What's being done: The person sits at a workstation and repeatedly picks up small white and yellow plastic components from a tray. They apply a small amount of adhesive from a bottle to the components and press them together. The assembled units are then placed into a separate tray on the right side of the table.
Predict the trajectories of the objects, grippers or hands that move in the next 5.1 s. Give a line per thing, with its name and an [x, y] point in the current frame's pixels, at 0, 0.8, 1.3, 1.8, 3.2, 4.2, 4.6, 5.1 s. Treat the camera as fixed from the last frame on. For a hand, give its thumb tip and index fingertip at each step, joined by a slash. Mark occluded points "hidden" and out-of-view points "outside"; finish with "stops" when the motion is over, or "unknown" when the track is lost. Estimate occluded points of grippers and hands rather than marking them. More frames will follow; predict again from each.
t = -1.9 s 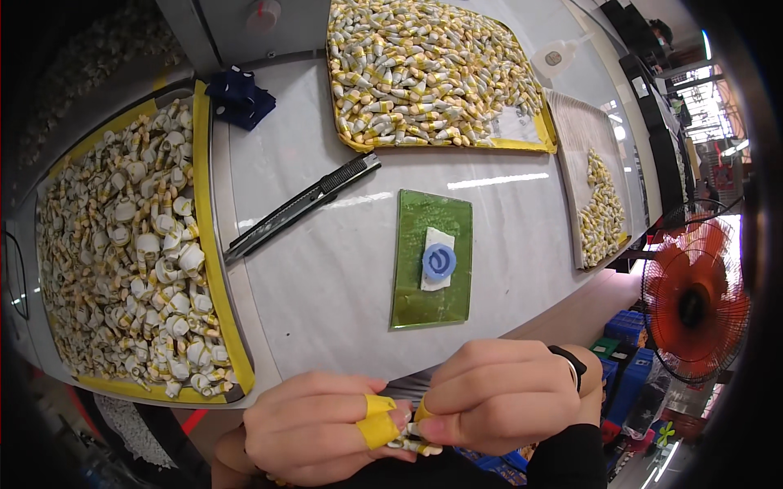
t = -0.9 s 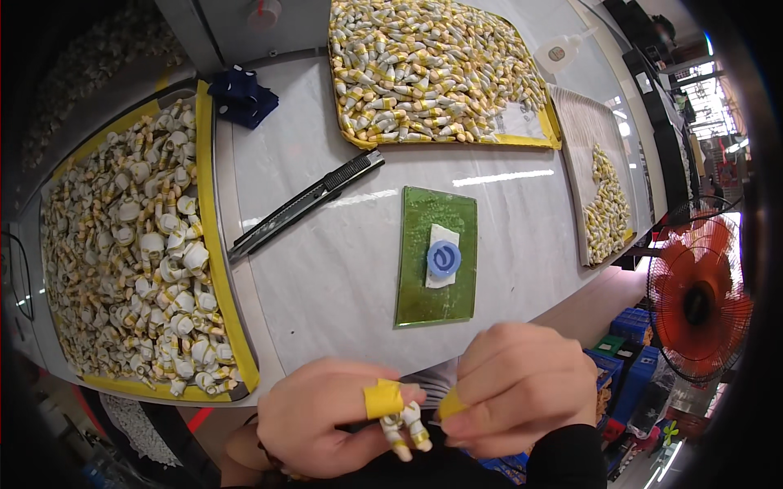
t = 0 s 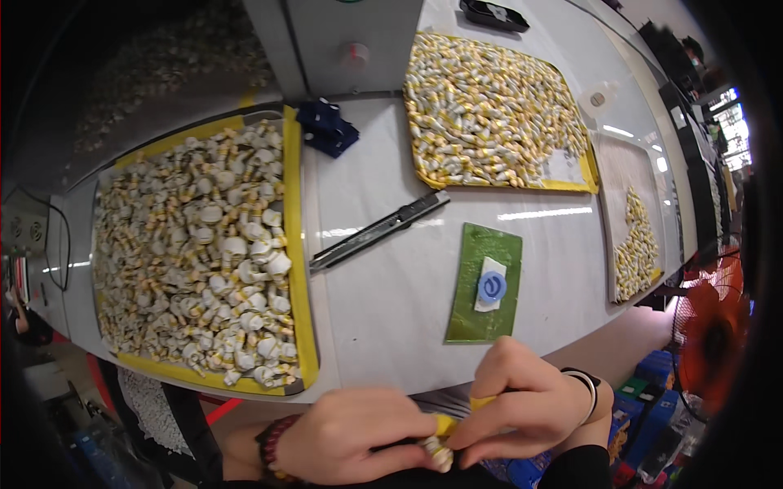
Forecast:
white and yellow figurine body: hidden hidden [177, 256] hidden [453, 425] [459, 420] [426, 430] [436, 433]
small white and yellow figurine limb: hidden hidden hidden [515, 292] [457, 398] [481, 429] [447, 443] [457, 446]
left hand: [412, 452]/[421, 429] [250, 89]/[251, 54] [156, 291]/[177, 234] outside [437, 396]/[459, 415] [465, 434]/[465, 396] [450, 446]/[446, 407] [443, 454]/[447, 408]
right hand: [460, 466]/[462, 441] [578, 321]/[595, 309] [549, 162]/[548, 158] [535, 285]/[534, 274] [485, 403]/[473, 389] [494, 423]/[491, 420] [684, 239]/[684, 231] [631, 222]/[631, 211]

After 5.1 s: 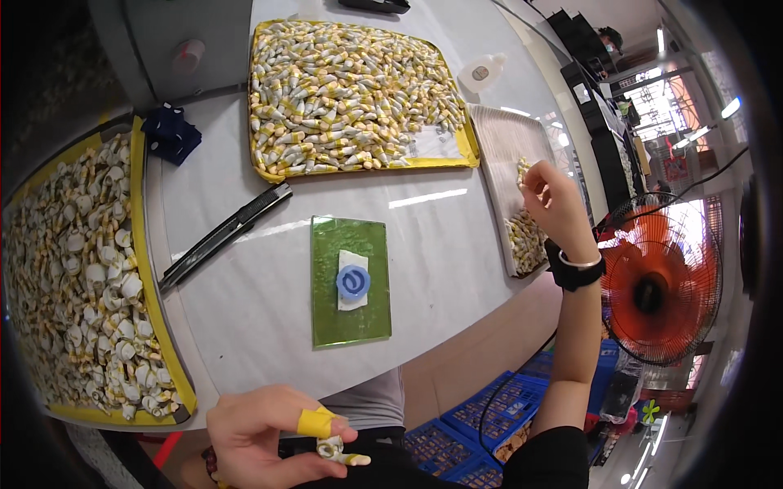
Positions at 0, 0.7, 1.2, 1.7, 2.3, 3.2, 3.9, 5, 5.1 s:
white and yellow figurine body: [329, 449] [316, 457] [332, 449] [342, 456] [344, 458] [340, 445] [43, 291] hidden hidden
small white and yellow figurine limb: [356, 460] [343, 469] [359, 460] [367, 463] [369, 465] [343, 450] hidden hidden hidden
small white and yellow figurine limb: hidden [357, 286] [360, 431] [354, 444] [357, 445] [361, 460] hidden hidden hidden
left hand: [346, 469]/[331, 422] [337, 480]/[322, 432] [345, 462]/[326, 437] [353, 465]/[338, 446] [359, 462]/[346, 440] [347, 455]/[347, 432] [36, 311]/[23, 269] outside outside/[305, 486]
right hand: [527, 193]/[526, 182] [393, 289]/[377, 281] [365, 424]/[389, 425] [361, 444]/[375, 437] [364, 443]/[377, 437] [358, 462]/[348, 445] [399, 443]/[404, 417] [423, 142]/[422, 131] [428, 145]/[426, 134]

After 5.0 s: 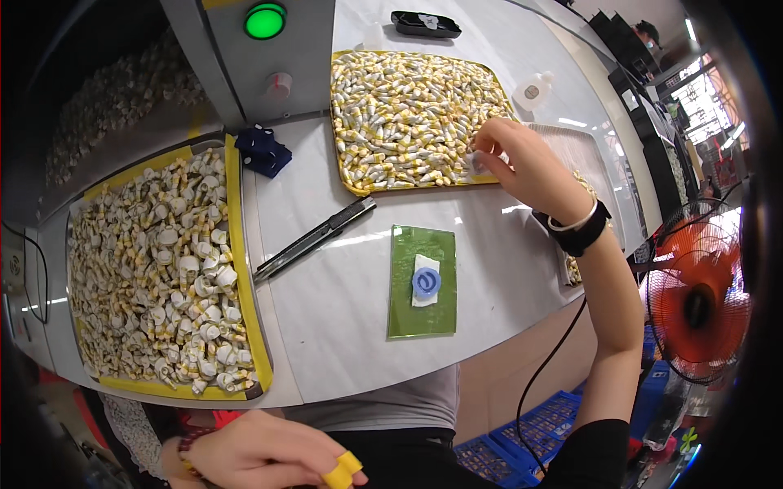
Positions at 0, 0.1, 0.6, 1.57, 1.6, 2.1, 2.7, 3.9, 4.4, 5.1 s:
white and yellow figurine body: hidden hidden [367, 439] [401, 434] [402, 435] [409, 432] [404, 419] [388, 443] [404, 450] [394, 432]
small white and yellow figurine limb: hidden hidden [434, 287] [393, 406] [393, 407] [403, 414] [416, 423] [411, 455] [427, 462] [419, 443]
small white and yellow figurine limb: hidden hidden hidden hidden hidden hidden hidden [562, 198] [444, 280] [419, 284]
left hand: outside [341, 475]/[354, 467] [360, 455]/[397, 416] [370, 413]/[416, 419] [372, 413]/[419, 420] [386, 418]/[422, 414] [418, 438]/[411, 405] [395, 469]/[406, 426] [406, 478]/[418, 434] [407, 456]/[401, 414]
right hand: [477, 156]/[475, 146] [481, 159]/[479, 149] [460, 288]/[449, 282] [423, 418]/[403, 411] [421, 419]/[403, 412] [422, 414]/[408, 403] [438, 419]/[423, 418] [573, 207]/[566, 194] [473, 291]/[451, 278] [449, 302]/[435, 291]

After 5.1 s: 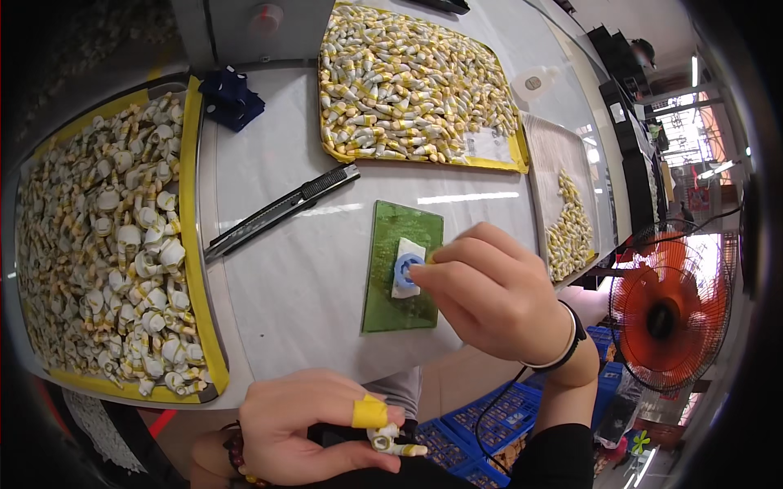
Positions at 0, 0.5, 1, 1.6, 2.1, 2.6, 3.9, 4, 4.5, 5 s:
small white and yellow figurine limb: [411, 450] [409, 445] [412, 448] [402, 443] [385, 440] [394, 437] hidden hidden hidden hidden
small white and yellow figurine limb: [410, 271] [409, 422] [405, 430] [405, 424] [400, 452] [407, 451] hidden hidden hidden hidden
white and yellow figurine body: hidden hidden hidden hidden hidden hidden hidden hidden [77, 72] [92, 177]
left hand: [395, 463]/[392, 419] [389, 443]/[382, 421] [395, 449]/[393, 427] [392, 427]/[384, 398] [392, 448]/[388, 424] [399, 448]/[392, 417] [52, 240]/[39, 178] [62, 113]/[59, 78] [70, 69]/[77, 50] [321, 462]/[318, 450]
right hand: [440, 294]/[429, 281] [415, 414]/[434, 412] [418, 424]/[429, 421] [414, 430]/[421, 421] [403, 449]/[397, 437] [407, 444]/[401, 434] [450, 402]/[460, 379] [443, 394]/[447, 377] [544, 203]/[551, 194] [502, 130]/[507, 127]

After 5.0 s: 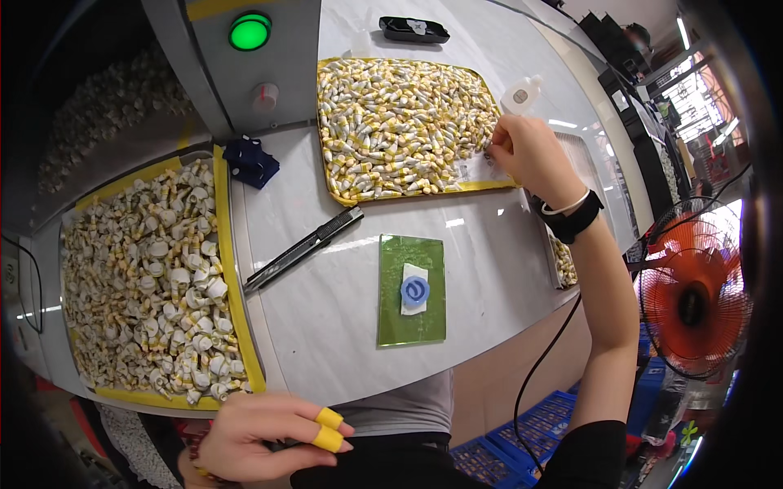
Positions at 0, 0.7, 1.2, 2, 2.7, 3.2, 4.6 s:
white and yellow figurine body: [141, 231] [361, 452] [353, 429] [391, 429] [393, 415] [390, 432] [348, 435]
small white and yellow figurine limb: hidden [426, 294] [415, 295] [381, 400] [405, 422] [406, 439] [364, 452]
left hand: [339, 458]/[336, 447] [359, 468]/[383, 436] [335, 442]/[367, 411] [367, 413]/[406, 420] [393, 435]/[392, 396] [393, 448]/[392, 407] [353, 466]/[365, 413]
right hand: [498, 148]/[502, 143] [448, 293]/[443, 284] [449, 304]/[432, 294] [405, 411]/[393, 407] [428, 416]/[411, 409] [455, 428]/[448, 427] [457, 297]/[442, 286]

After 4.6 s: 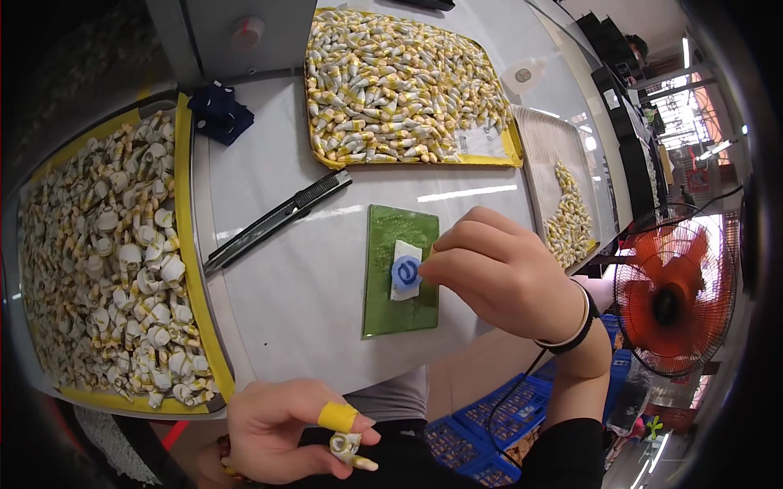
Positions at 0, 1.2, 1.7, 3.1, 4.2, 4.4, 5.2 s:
white and yellow figurine body: [343, 445] [380, 441] [372, 434] hidden hidden hidden hidden
small white and yellow figurine limb: [363, 463] [401, 452] [386, 451] hidden hidden hidden hidden
small white and yellow figurine limb: [420, 274] [391, 430] [392, 432] hidden hidden hidden hidden
white and yellow figurine body: hidden hidden hidden hidden outside outside [325, 444]
left hand: [353, 480]/[359, 418] [383, 440]/[376, 424] [385, 434]/[381, 400] [48, 154]/[54, 112] unknown
right hand: [454, 281]/[440, 269] [403, 424]/[412, 424] [407, 436]/[408, 428] [465, 433]/[476, 379] [479, 138]/[478, 126] [466, 141]/[471, 134] [471, 147]/[473, 135]

